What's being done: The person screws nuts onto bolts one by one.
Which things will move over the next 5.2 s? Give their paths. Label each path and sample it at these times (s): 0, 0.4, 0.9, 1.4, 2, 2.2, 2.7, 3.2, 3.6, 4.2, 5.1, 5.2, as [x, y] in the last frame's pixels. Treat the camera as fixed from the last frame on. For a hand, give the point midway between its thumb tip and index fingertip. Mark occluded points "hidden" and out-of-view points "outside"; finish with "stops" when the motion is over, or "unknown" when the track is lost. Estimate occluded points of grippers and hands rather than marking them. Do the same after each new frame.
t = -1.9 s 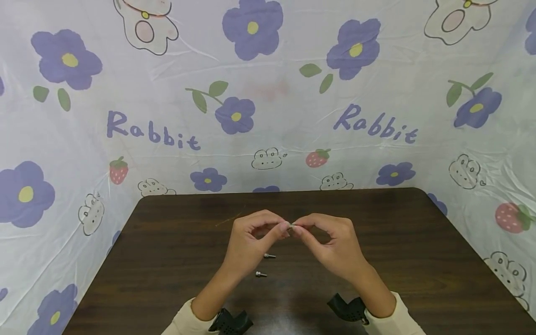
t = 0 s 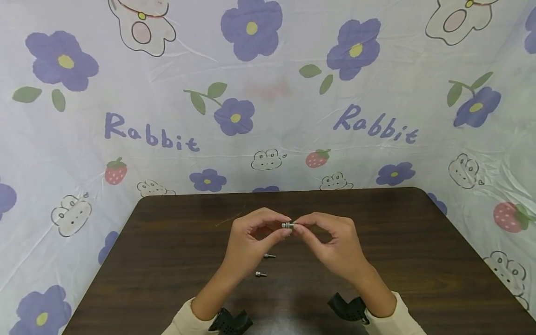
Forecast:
silver bolt with nut: [288, 225] [287, 227] [288, 226] [288, 226] [288, 227] [287, 225] [288, 225] [289, 227] [289, 226] [287, 231] [289, 242] [288, 245]
left hand: [292, 221] [286, 220] [291, 221] [291, 222] [291, 222] [290, 221] [290, 219] [288, 222] [289, 219] [289, 222] [290, 235] [289, 238]
right hand: [295, 222] [295, 225] [296, 224] [295, 224] [295, 224] [295, 224] [295, 223] [295, 223] [295, 223] [294, 227] [295, 238] [294, 241]

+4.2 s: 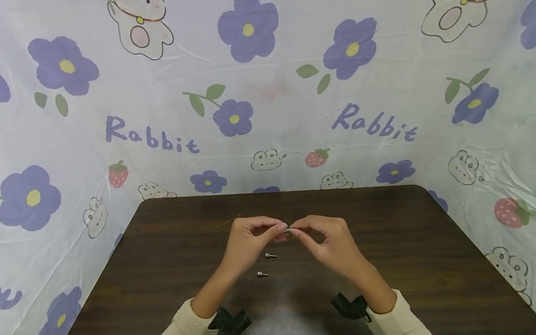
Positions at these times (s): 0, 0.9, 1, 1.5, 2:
silver bolt with nut: [286, 230] [289, 242] [289, 244] [289, 257] [291, 270]
left hand: [288, 221] [290, 234] [289, 237] [291, 248] [293, 260]
right hand: [293, 226] [295, 237] [294, 240] [296, 251] [298, 262]

